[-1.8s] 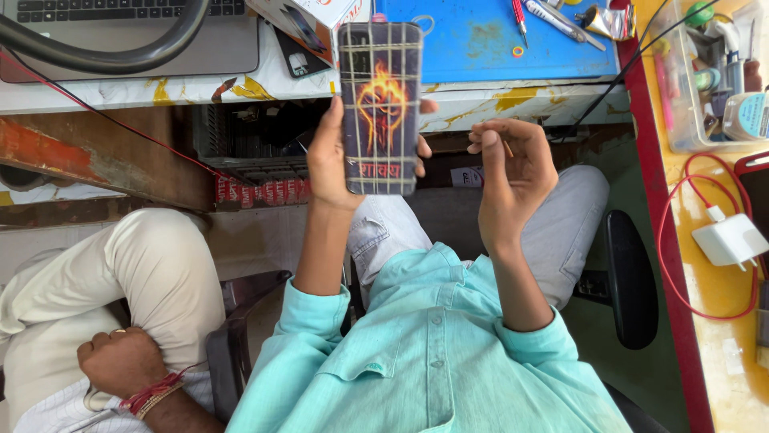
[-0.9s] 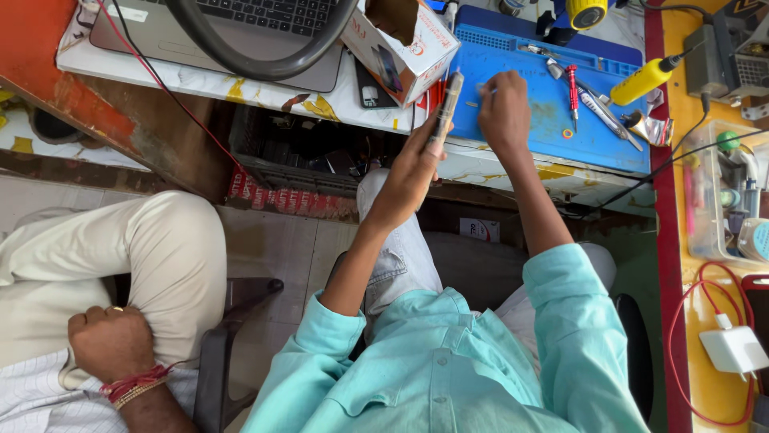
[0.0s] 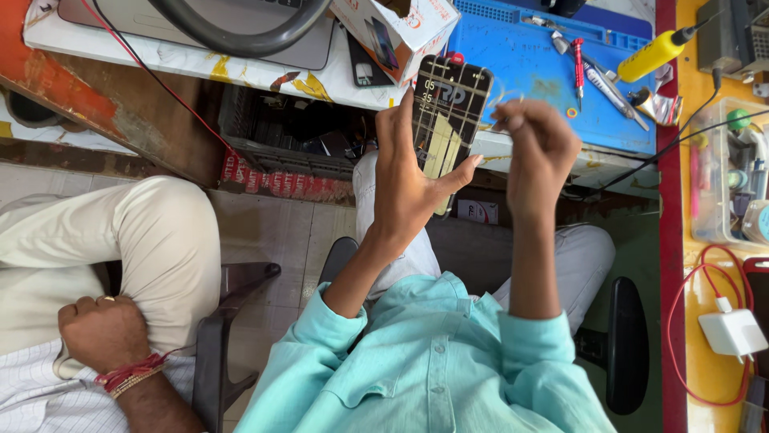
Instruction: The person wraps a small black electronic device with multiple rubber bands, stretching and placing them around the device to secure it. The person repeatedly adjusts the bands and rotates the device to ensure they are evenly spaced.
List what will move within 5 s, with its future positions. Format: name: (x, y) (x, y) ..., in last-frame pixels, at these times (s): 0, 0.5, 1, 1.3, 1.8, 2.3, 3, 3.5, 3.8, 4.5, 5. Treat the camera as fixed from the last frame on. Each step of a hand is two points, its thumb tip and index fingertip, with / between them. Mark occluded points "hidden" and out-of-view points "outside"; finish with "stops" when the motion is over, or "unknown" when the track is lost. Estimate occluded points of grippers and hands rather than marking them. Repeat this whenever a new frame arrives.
black smartphone wrapped in rubber bands: (446, 132) (470, 150) (467, 153) (467, 149) (487, 153) (486, 150) (495, 229) (499, 181) (496, 172) (505, 194) (514, 213)
white rubber band: (505, 106) (508, 154) hidden hidden hidden hidden hidden hidden hidden hidden hidden
tan rubber band: hidden hidden hidden hidden hidden hidden (589, 183) (525, 205) (510, 202) (567, 202) (532, 168)
left hand: (477, 161)/(407, 84) (500, 189)/(443, 97) (499, 191)/(442, 99) (502, 189)/(445, 97) (515, 201)/(462, 99) (456, 146)/(458, 114) (488, 237)/(518, 216) (501, 199)/(509, 157) (500, 185)/(501, 148) (508, 198)/(517, 175) (508, 232)/(523, 204)
right hand: (514, 117)/(508, 110) (498, 167)/(506, 160) (488, 179)/(498, 173) (489, 180)/(496, 175) (521, 165)/(517, 159) (492, 182)/(488, 166) (572, 178)/(567, 171) (540, 187)/(537, 182) (519, 190)/(515, 191) (539, 212)/(574, 171) (517, 222)/(540, 145)

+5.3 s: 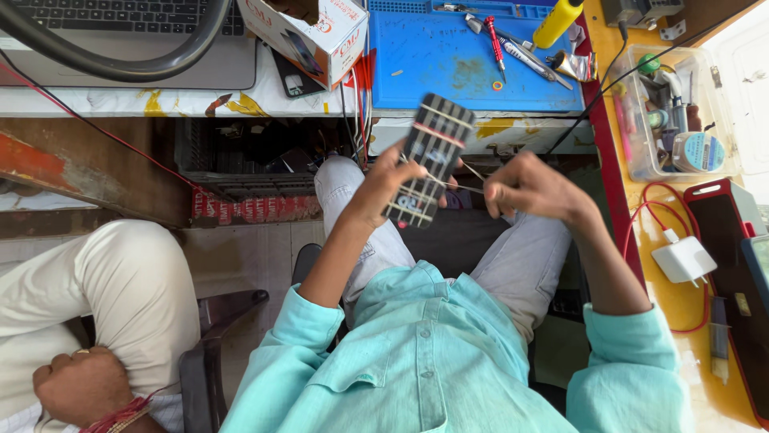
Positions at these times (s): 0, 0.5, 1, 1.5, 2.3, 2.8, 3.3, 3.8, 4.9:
black smartphone wrapped in rubber bands: (429, 161) (401, 139) (433, 192) (435, 170) (411, 172) (454, 203) (419, 140) (450, 220) (483, 212)
tan rubber band: (469, 178) (507, 180) (491, 183) (497, 156) (434, 191) (497, 173) (529, 135) (454, 203) hidden
left hand: (424, 171)/(443, 141) (394, 124)/(417, 124) (436, 194)/(452, 171) (428, 169)/(455, 160) (418, 184)/(423, 157) (444, 220)/(463, 193) (416, 143)/(428, 128) (449, 234)/(453, 215) (453, 210)/(455, 203)
right hand: (490, 193)/(505, 207) (568, 190)/(599, 134) (476, 215)/(460, 129) (508, 159)/(479, 110) (474, 227)/(440, 238) (481, 187)/(469, 192) (520, 132)/(536, 83) (452, 227)/(446, 192) (500, 211)/(490, 212)

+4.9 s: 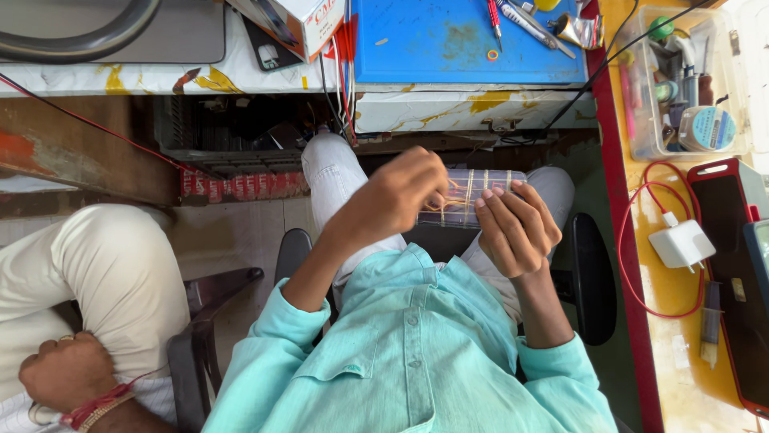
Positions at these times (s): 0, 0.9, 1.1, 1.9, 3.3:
black smartphone wrapped in rubber bands: (471, 198) (474, 140) (450, 156) (444, 176) hidden
left hand: (439, 196)/(440, 189) (419, 107)/(473, 115) (405, 120)/(466, 128) (397, 138)/(462, 144) (303, 219)/(295, 230)
right hand: (490, 197)/(478, 199) (478, 174)/(484, 174) (455, 190)/(464, 187) (460, 210)/(453, 195) (383, 147)/(386, 139)

